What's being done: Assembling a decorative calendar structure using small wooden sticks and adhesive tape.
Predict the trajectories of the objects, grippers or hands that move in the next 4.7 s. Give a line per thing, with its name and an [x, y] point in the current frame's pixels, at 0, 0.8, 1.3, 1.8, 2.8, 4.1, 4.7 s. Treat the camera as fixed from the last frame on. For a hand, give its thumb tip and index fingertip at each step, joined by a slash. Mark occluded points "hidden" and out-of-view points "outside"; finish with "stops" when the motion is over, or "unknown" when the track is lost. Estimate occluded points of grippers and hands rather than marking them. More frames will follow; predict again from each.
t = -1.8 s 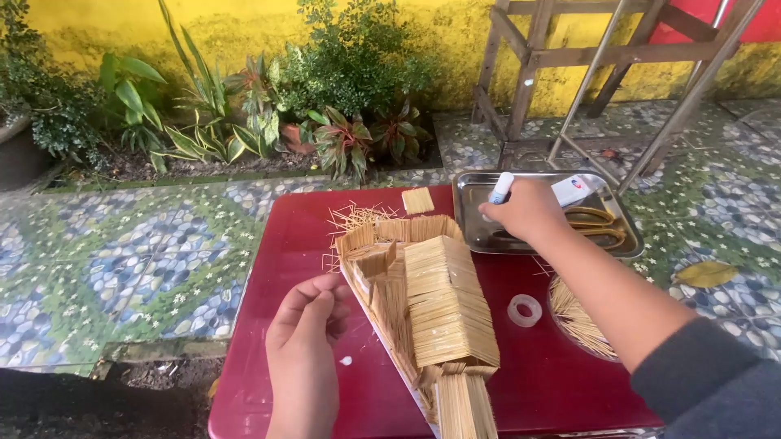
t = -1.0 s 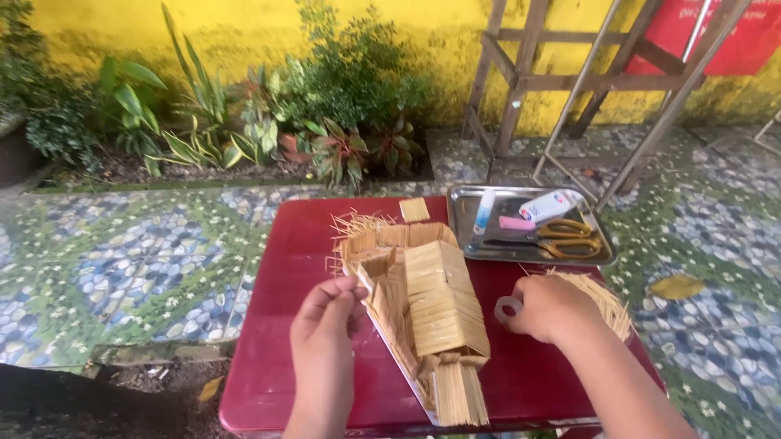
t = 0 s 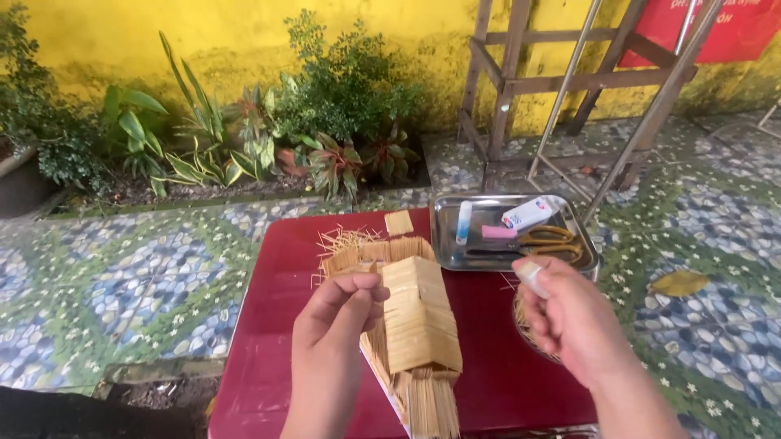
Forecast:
roll of clear tape: [533, 279] [496, 288] [467, 311] [420, 346] [416, 339] [421, 341] [423, 342]
left hand: [360, 296]/[378, 284] [349, 315]/[359, 304] [372, 331]/[383, 311] [416, 345]/[416, 321] [411, 348]/[403, 312] [423, 354]/[413, 336] [426, 357]/[416, 343]
right hand: [536, 275]/[510, 267] [490, 290]/[477, 285] [451, 335]/[449, 291] [416, 377]/[404, 318] [428, 357]/[419, 316] [429, 347]/[425, 322] [436, 345]/[433, 323]

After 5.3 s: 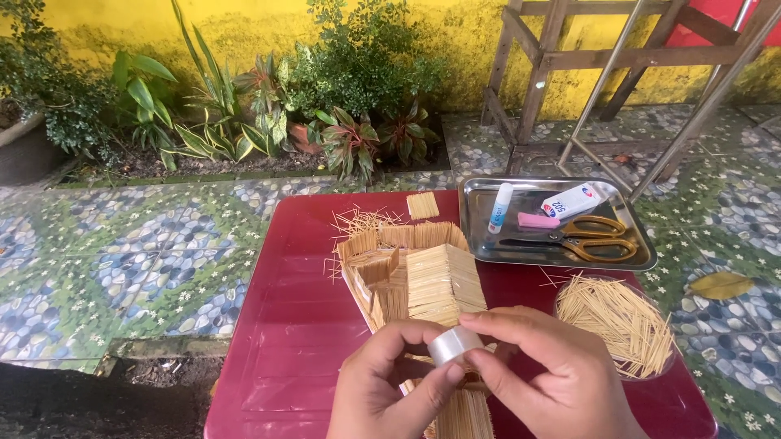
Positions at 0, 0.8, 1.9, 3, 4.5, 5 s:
roll of clear tape: [456, 346] [455, 344] [462, 360] [451, 365] stops
right hand: [474, 355]/[465, 322] [471, 354]/[468, 337] [473, 356]/[452, 336] [448, 400]/[465, 351] [447, 403]/[471, 355] [444, 410]/[475, 374]

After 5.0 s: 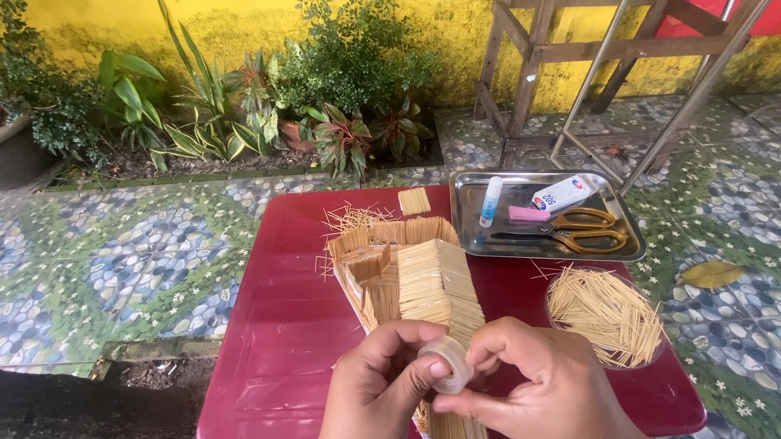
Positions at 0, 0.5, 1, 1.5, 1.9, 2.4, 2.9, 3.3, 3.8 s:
roll of clear tape: [444, 365] [441, 362] [440, 361] [437, 361] [434, 358] [436, 360] [437, 361] [437, 363] [457, 352]
left hand: [446, 360]/[441, 338] [445, 358]/[439, 335] [443, 360]/[436, 336] [442, 361]/[434, 337] [437, 359]/[431, 332] [439, 358]/[432, 334] [440, 360]/[434, 334] [438, 363]/[432, 340] [443, 358]/[432, 322]
right hand: [435, 406]/[465, 369] [434, 402]/[464, 366] [438, 394]/[461, 363] [436, 398]/[464, 374] [428, 397]/[466, 395] [433, 398]/[447, 369] [430, 399]/[443, 367] [436, 400]/[462, 373] [451, 370]/[464, 346]

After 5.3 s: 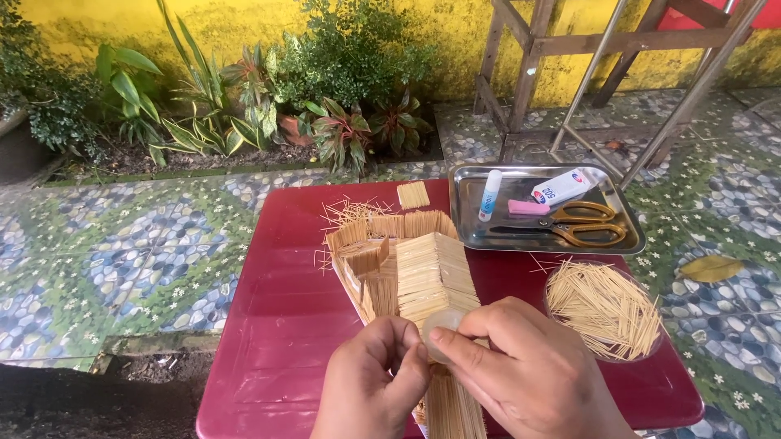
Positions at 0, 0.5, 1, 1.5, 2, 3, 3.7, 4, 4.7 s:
roll of clear tape: [447, 335] [446, 339] [450, 336] [454, 332] [448, 341] [483, 326] [494, 320] [494, 313] [476, 293]
left hand: [424, 351]/[415, 365] [422, 352]/[416, 368] [426, 354]/[419, 364] [433, 346]/[428, 352] [428, 349]/[421, 366] [397, 333]/[392, 348] [387, 319]/[379, 341] [380, 325]/[373, 336] [362, 287]/[353, 320]
right hand: [446, 349]/[439, 334] [446, 349]/[438, 334] [443, 349]/[440, 320] [446, 341]/[444, 320] [437, 356]/[438, 329] [491, 323]/[490, 319] [496, 322]/[492, 318] [502, 320]/[502, 300] [484, 304]/[484, 285]

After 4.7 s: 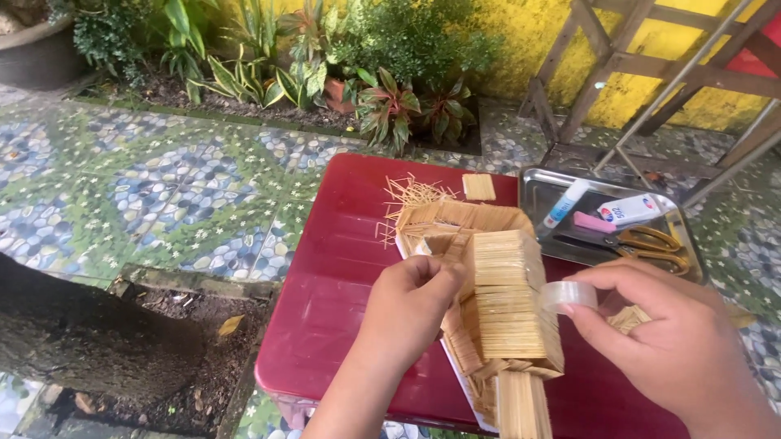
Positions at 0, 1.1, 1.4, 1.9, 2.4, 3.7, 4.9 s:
roll of clear tape: [569, 296] [587, 310] [572, 300] [568, 309] [550, 293] [575, 300] [590, 327]
left hand: [457, 268]/[446, 299] [520, 312]/[523, 324] [479, 288]/[481, 303] [462, 295]/[460, 315] [448, 290]/[450, 304] [487, 288]/[476, 309] [554, 309]/[525, 312]
right hand: [576, 309]/[580, 291] [589, 320]/[597, 298] [575, 310]/[579, 294] [577, 315]/[581, 310] [553, 306]/[552, 298] [578, 311]/[582, 301] [603, 352]/[589, 344]

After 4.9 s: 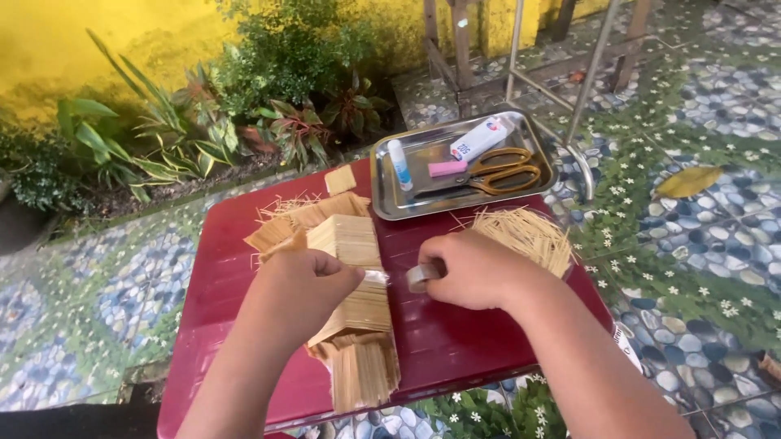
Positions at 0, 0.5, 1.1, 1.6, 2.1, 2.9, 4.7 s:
roll of clear tape: [422, 277] [422, 279] [397, 275] [369, 289] [365, 290] [337, 294] [323, 300]
left hand: [356, 279]/[349, 290] [359, 269]/[355, 280] [319, 306]/[308, 320] [297, 322]/[288, 336] [311, 341]/[284, 353] [282, 346]/[262, 347] [243, 343]/[230, 353]
right hand: [434, 296]/[432, 291] [434, 294]/[432, 291] [399, 285]/[394, 280] [374, 299]/[366, 294] [382, 296]/[383, 285] [425, 272]/[373, 224] unknown

